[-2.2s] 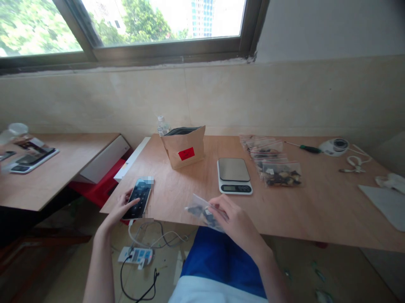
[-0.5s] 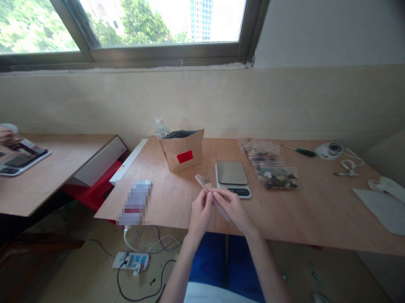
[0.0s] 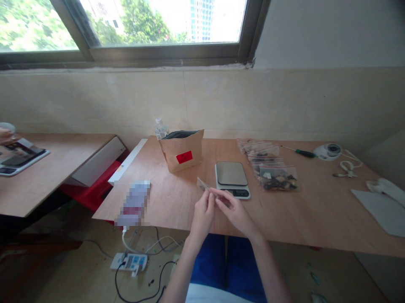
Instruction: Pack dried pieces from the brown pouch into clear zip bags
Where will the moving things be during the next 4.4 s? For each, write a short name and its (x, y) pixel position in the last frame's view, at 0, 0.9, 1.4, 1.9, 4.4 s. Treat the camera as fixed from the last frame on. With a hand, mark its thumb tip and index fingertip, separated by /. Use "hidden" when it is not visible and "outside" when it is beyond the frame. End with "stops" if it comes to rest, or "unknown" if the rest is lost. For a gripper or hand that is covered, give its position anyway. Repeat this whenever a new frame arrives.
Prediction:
clear zip bag: (209, 193) (210, 190) (211, 189) (211, 192) (201, 173)
left hand: (214, 194)/(219, 196) (214, 190)/(214, 201) (217, 188)/(218, 198) (219, 191)/(218, 201) (199, 176)/(201, 172)
right hand: (216, 200)/(210, 191) (216, 198)/(215, 197) (218, 195)/(215, 192) (222, 192)/(217, 192) unknown

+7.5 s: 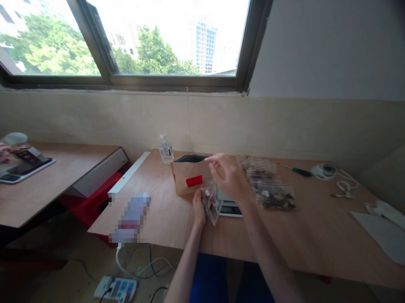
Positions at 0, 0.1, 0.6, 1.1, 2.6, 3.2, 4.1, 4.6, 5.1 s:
clear zip bag: (211, 203) (212, 201) (211, 195) (212, 199) (209, 203) (209, 201) (208, 201) (207, 196) (214, 199)
handful of dark dried pieces: hidden hidden hidden hidden (221, 194) (200, 154) hidden hidden hidden
right hand: (211, 168)/(205, 166) (222, 184)/(216, 184) (210, 205)/(206, 196) (206, 216)/(201, 196) (219, 197)/(219, 188) (201, 157)/(192, 155) (199, 161)/(194, 163) (216, 202)/(213, 201) (211, 211)/(204, 210)

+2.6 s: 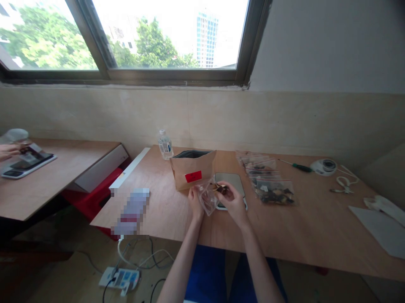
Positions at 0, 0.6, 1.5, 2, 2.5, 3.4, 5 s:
handful of dark dried pieces: (220, 189) (199, 149) hidden hidden hidden hidden hidden
left hand: (196, 186)/(200, 189) (195, 186)/(200, 189) (195, 186)/(200, 187) (196, 186)/(200, 188) (202, 188)/(205, 187) (195, 209)/(193, 187) (205, 200)/(206, 193)
right hand: (218, 191)/(217, 183) (200, 152)/(190, 150) (197, 155)/(192, 158) (214, 196)/(212, 196) (209, 205)/(203, 204) (199, 206)/(198, 205) unknown

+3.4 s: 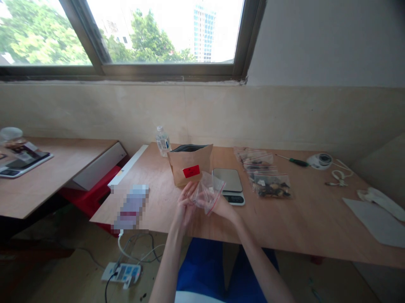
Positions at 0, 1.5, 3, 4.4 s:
clear zip bag: (208, 193) (209, 188) (211, 187) (186, 201)
left hand: (194, 204)/(192, 182) (203, 195)/(204, 189) (202, 195)/(203, 186) (200, 205)/(192, 193)

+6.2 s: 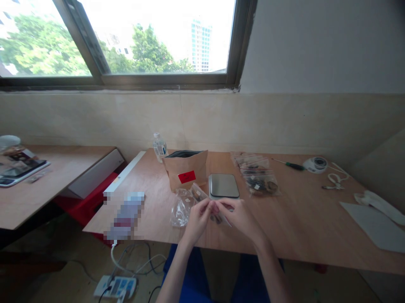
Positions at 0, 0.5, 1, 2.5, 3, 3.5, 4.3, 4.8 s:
clear zip bag: (210, 205) (210, 206) (209, 206) (204, 188) (194, 193) (195, 192) (195, 195) (194, 196)
left hand: (214, 203)/(216, 213) (213, 200)/(214, 212) (209, 197)/(208, 209) (192, 190)/(201, 185) (190, 192)/(196, 187) (189, 192)/(196, 187) (194, 193)/(197, 190) (196, 198)/(195, 194)
right hand: (217, 203)/(212, 212) (216, 201)/(214, 212) (211, 201)/(209, 206) (216, 178)/(218, 182) (200, 199)/(192, 193) (191, 193)/(188, 183) unknown

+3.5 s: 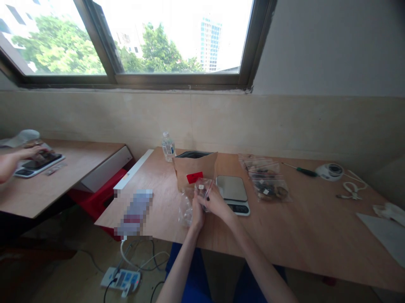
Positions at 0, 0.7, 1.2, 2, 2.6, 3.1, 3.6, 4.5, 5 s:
handful of dark dried pieces: hidden hidden hidden (208, 194) (202, 140) (190, 155) hidden hidden hidden
left hand: (196, 192)/(203, 187) (202, 194)/(204, 191) (203, 199)/(202, 194) (200, 192)/(204, 191) stops

